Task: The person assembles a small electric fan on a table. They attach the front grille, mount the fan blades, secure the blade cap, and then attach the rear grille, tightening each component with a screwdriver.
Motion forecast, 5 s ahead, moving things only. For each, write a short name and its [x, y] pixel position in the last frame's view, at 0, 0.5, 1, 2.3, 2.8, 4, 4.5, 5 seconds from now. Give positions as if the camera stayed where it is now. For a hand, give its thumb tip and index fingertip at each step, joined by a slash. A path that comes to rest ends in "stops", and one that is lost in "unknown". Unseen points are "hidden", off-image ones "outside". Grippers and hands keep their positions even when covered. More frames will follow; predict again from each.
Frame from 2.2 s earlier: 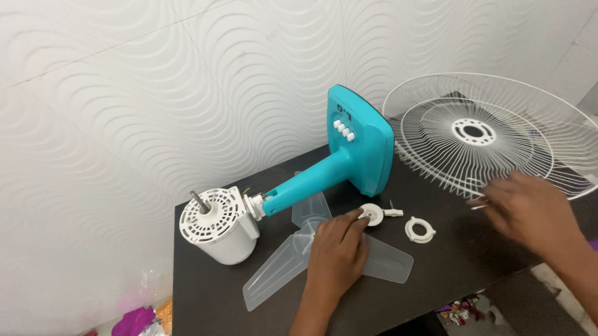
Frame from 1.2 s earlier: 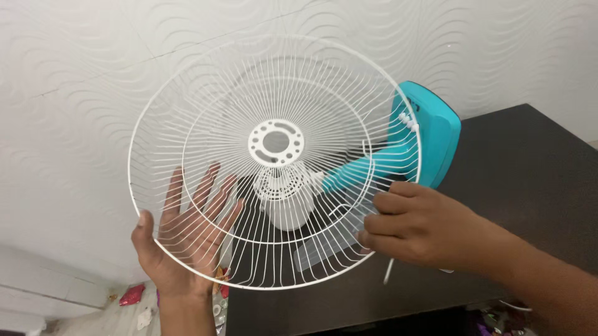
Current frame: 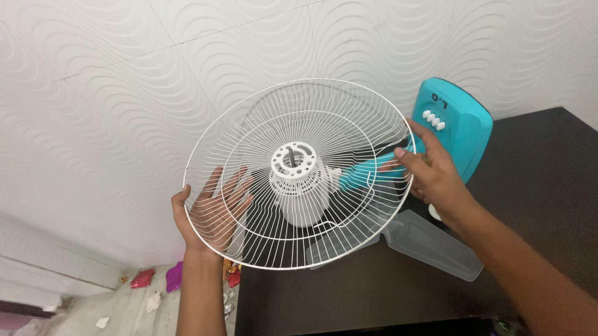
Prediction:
white wire fan grille: [295, 167] [295, 177] [292, 182] [295, 187] [300, 186] [301, 187] [290, 184] [290, 184]
small yellow-handled screwdriver: hidden hidden hidden hidden [365, 313] [414, 262] [513, 220] [497, 222]
left hand: [187, 187]/[223, 170] [174, 192]/[221, 175] [177, 201]/[220, 179] [274, 215]/[284, 198] [281, 217]/[287, 200] [284, 220]/[285, 205] [303, 223]/[284, 209] [390, 260]/[380, 240]
right hand: [398, 149]/[406, 122] [394, 171]/[400, 140] [389, 187]/[390, 159] [372, 268]/[376, 252] [339, 298]/[335, 245] [392, 256]/[376, 228] [484, 219]/[486, 210] [477, 231]/[481, 215]

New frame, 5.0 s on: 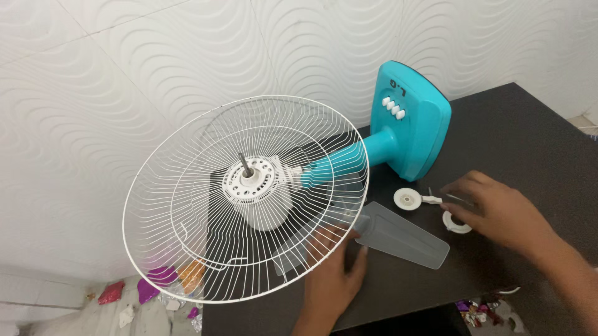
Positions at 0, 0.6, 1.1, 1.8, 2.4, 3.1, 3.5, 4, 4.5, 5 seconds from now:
white wire fan grille: [248, 188] [248, 188] [248, 188] [248, 188] [254, 183] [255, 182] stops
white plastic locking ring: [456, 221] [470, 215] [462, 211] [368, 175] [237, 157] [240, 172] stops
small yellow-handled screwdriver: [464, 201] [477, 206] [465, 204] [435, 164] [267, 133] [257, 152] [262, 151] [270, 148] stops
left hand: [363, 251]/[352, 232] [420, 223]/[415, 201] [420, 229]/[414, 201] [436, 333]/[426, 305] [246, 211]/[229, 168] [247, 210]/[233, 165] [244, 211]/[233, 169] [246, 190]/[236, 170] [243, 178]/[237, 171] [251, 184]/[232, 175]
right hand: [446, 212]/[450, 195] [461, 225]/[473, 204] [447, 222]/[458, 202] [380, 189]/[374, 142] [259, 171]/[241, 142] [262, 187]/[238, 155] [263, 188]/[249, 161] [269, 178]/[248, 162] [268, 183]/[258, 159] [277, 187]/[260, 159]

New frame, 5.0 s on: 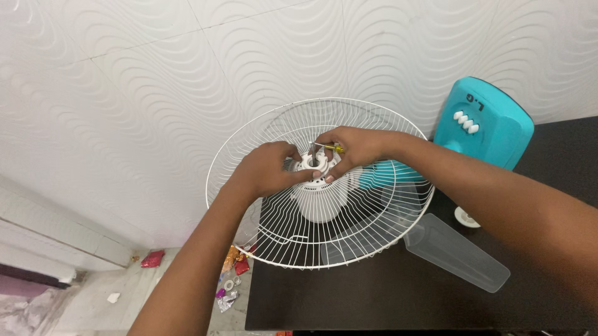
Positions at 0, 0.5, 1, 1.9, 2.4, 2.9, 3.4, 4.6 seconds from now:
left hand: [309, 177]/[291, 167] [305, 172]/[292, 165] [303, 180]/[289, 167] [302, 176]/[293, 163] [297, 168]/[300, 159] [291, 169]/[299, 158] [304, 174]/[293, 165] [297, 172]/[294, 165]
right hand: [332, 184]/[317, 156] [332, 185]/[333, 162] [330, 184]/[332, 161] [330, 184]/[322, 157] [329, 185]/[326, 159] [329, 186]/[333, 163] [329, 187]/[325, 159] [328, 189]/[333, 167]

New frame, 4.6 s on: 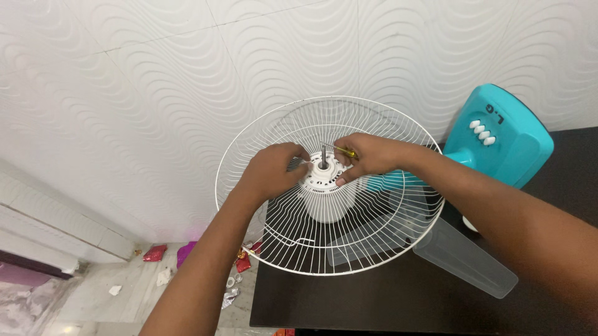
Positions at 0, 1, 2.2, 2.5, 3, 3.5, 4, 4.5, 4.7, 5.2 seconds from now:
small yellow-handled screwdriver: [347, 152] [349, 153] [346, 156] [340, 161] [344, 160] [341, 160] [342, 159] [337, 158] [338, 158] [332, 153]
left hand: [308, 169]/[305, 162] [318, 177]/[309, 160] [321, 181]/[304, 163] [320, 186]/[299, 166] [313, 175]/[299, 160] [326, 185]/[306, 143] [314, 179]/[303, 143] [327, 187]/[307, 137] [329, 185]/[308, 134] [322, 187]/[309, 140]
right hand: [338, 188]/[343, 165] [342, 189]/[343, 165] [339, 188]/[336, 160] [337, 190]/[313, 160] [340, 192]/[335, 163] [339, 192]/[316, 162] [339, 194]/[334, 163] [336, 194]/[312, 159] [338, 194]/[311, 164] [342, 194]/[314, 156]

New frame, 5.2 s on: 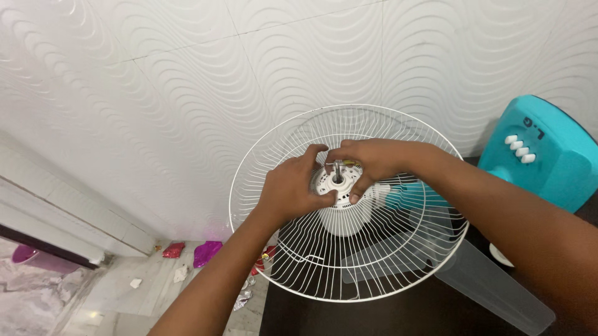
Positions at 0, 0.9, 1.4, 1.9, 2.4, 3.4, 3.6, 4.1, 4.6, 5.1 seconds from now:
small yellow-handled screwdriver: [347, 162] [350, 163] [348, 162] [349, 164] [354, 164] [353, 160] [352, 160] [361, 158] [529, 213] [501, 271]
left hand: [334, 198]/[323, 149] [330, 193]/[317, 145] [325, 187]/[316, 148] [337, 197]/[320, 142] [340, 194]/[319, 138] [325, 192]/[325, 148] [326, 191]/[328, 151] [322, 190]/[322, 142] [363, 223]/[348, 192] [429, 279]/[437, 250]
right hand: [355, 205]/[329, 165] [352, 205]/[332, 169] [352, 207]/[346, 172] [350, 207]/[335, 169] [349, 204]/[350, 175] [345, 200]/[348, 176] [346, 197]/[350, 176] [352, 189]/[355, 168] [488, 214]/[494, 212] [510, 274]/[491, 249]

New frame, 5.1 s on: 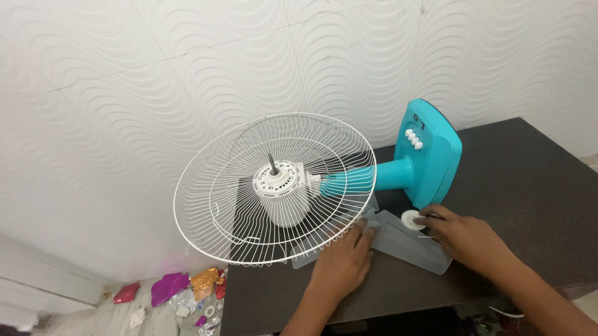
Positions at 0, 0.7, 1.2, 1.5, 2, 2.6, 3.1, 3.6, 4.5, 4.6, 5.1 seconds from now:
translucent three-blade fan propeller: [369, 227] [381, 251] [392, 159] [285, 138] [273, 145] [269, 147] [270, 150] [272, 154] [269, 160] stops
small yellow-handled screwdriver: [430, 236] [436, 261] hidden hidden hidden hidden hidden hidden [364, 177] [373, 170] [443, 193]
left hand: [371, 253]/[373, 226] [363, 265]/[365, 238] [349, 214]/[370, 174] [243, 165]/[266, 134] [234, 172]/[253, 145] [234, 176]/[252, 147] [239, 176]/[254, 149] [241, 183]/[256, 154] [238, 157]/[230, 129] [246, 153]/[238, 130] [418, 256]/[418, 243]
right hand: [436, 237]/[420, 220] [431, 296]/[417, 232] [459, 242]/[440, 173] [329, 169]/[321, 136] [311, 171]/[307, 145] [311, 175]/[308, 147] [314, 178]/[306, 150] [314, 184]/[307, 155] [334, 201]/[352, 208] [340, 186]/[362, 198] [414, 189]/[426, 211]

